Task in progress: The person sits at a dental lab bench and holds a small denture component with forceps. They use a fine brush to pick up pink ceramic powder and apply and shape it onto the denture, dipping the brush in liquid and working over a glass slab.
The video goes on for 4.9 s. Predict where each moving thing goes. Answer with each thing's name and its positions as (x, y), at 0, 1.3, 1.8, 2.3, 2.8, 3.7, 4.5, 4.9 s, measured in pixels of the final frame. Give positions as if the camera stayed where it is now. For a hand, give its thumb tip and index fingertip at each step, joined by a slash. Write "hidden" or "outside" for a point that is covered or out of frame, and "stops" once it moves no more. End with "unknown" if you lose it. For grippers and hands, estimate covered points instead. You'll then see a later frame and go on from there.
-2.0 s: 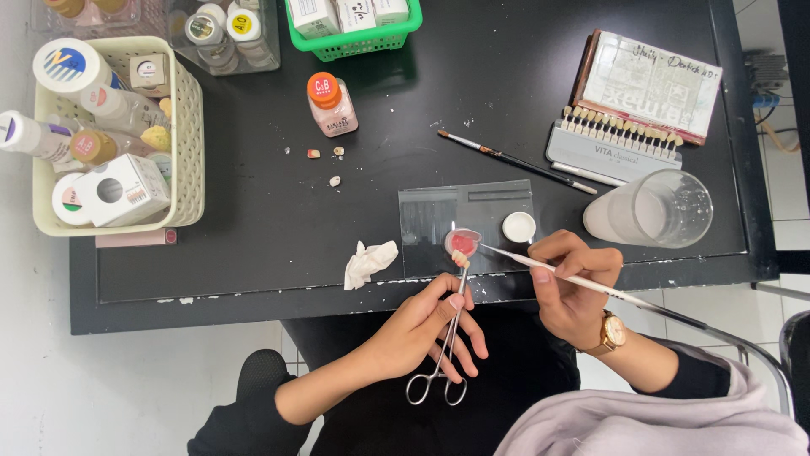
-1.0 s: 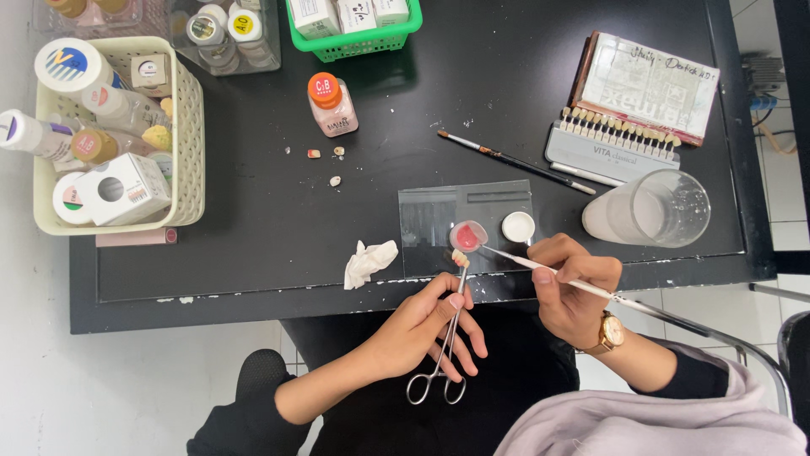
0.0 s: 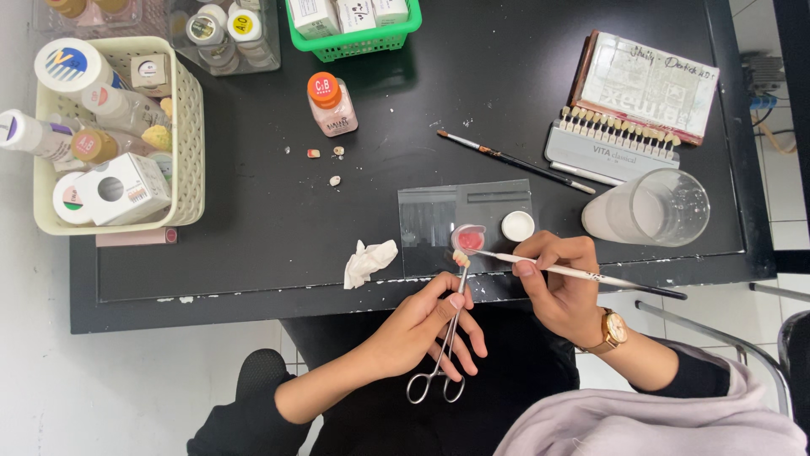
white-handled fine brush: (580, 274) (577, 273) (582, 276) (591, 266) (593, 272) (600, 268) (588, 282) (588, 282)
right hand: (523, 262)/(545, 257) (521, 262)/(544, 257) (523, 260)/(545, 256) (549, 260)/(571, 257) (547, 263)/(572, 260) (556, 260)/(581, 258) (538, 272)/(560, 269) (539, 274)/(562, 268)

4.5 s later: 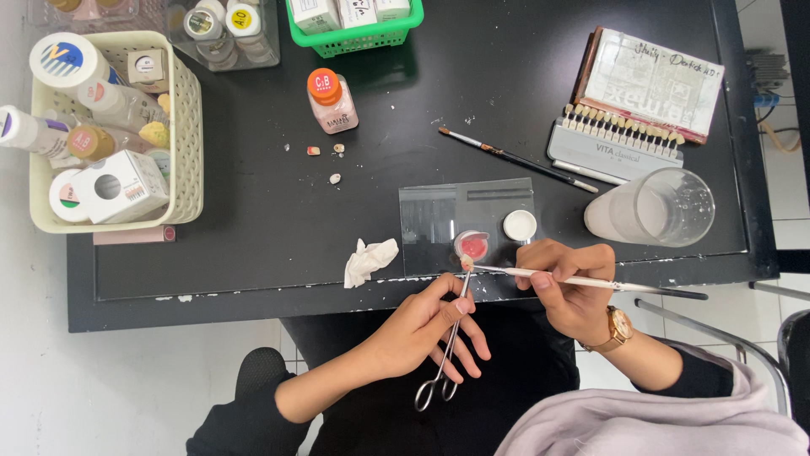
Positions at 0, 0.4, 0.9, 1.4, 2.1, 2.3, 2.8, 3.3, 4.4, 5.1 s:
right hand: (539, 272)/(562, 268) (541, 273)/(563, 268) (548, 271)/(554, 259) (548, 280)/(544, 274) (548, 275)/(538, 268) (548, 276)/(540, 265) (547, 275)/(541, 264) (547, 276)/(540, 264) (511, 261)/(522, 257) (529, 254)/(536, 251)

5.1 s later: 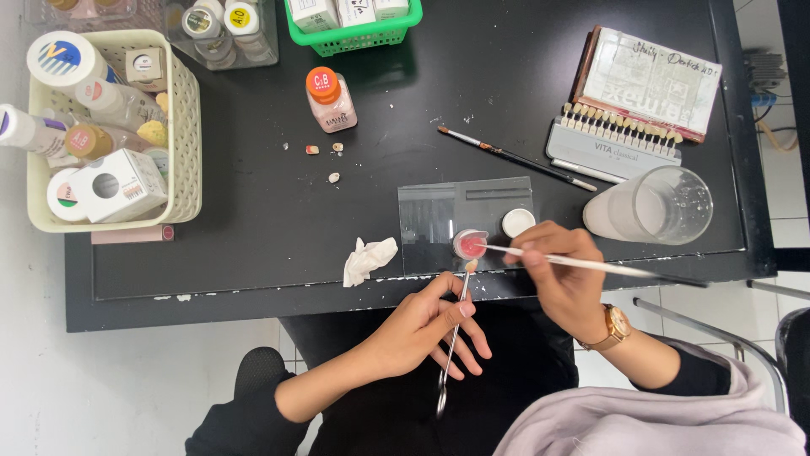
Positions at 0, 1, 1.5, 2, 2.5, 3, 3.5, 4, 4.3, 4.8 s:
right hand: (528, 253)/(535, 249) (549, 270)/(553, 260) (548, 271)/(549, 263) (548, 273)/(550, 264) (549, 272)/(550, 264) (549, 271)/(548, 265) (548, 271)/(549, 263) (548, 269)/(551, 260) stops

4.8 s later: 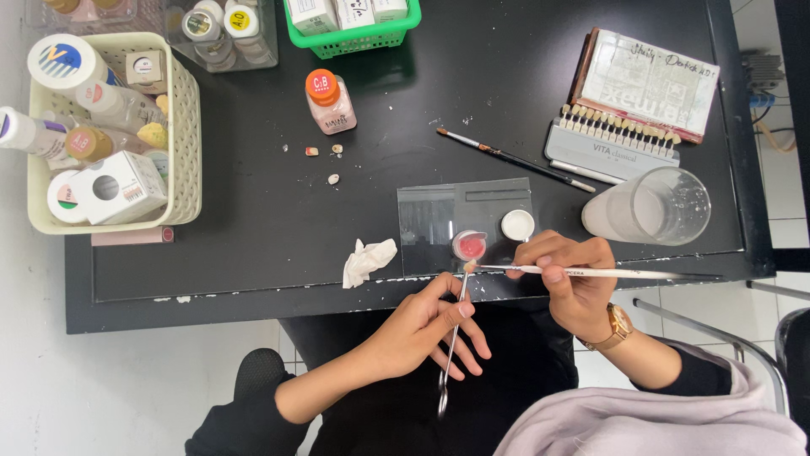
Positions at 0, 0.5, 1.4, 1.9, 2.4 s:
white-handled fine brush: (600, 272) (585, 300) stops
right hand: (547, 269)/(553, 259) (514, 286)/(534, 276) stops

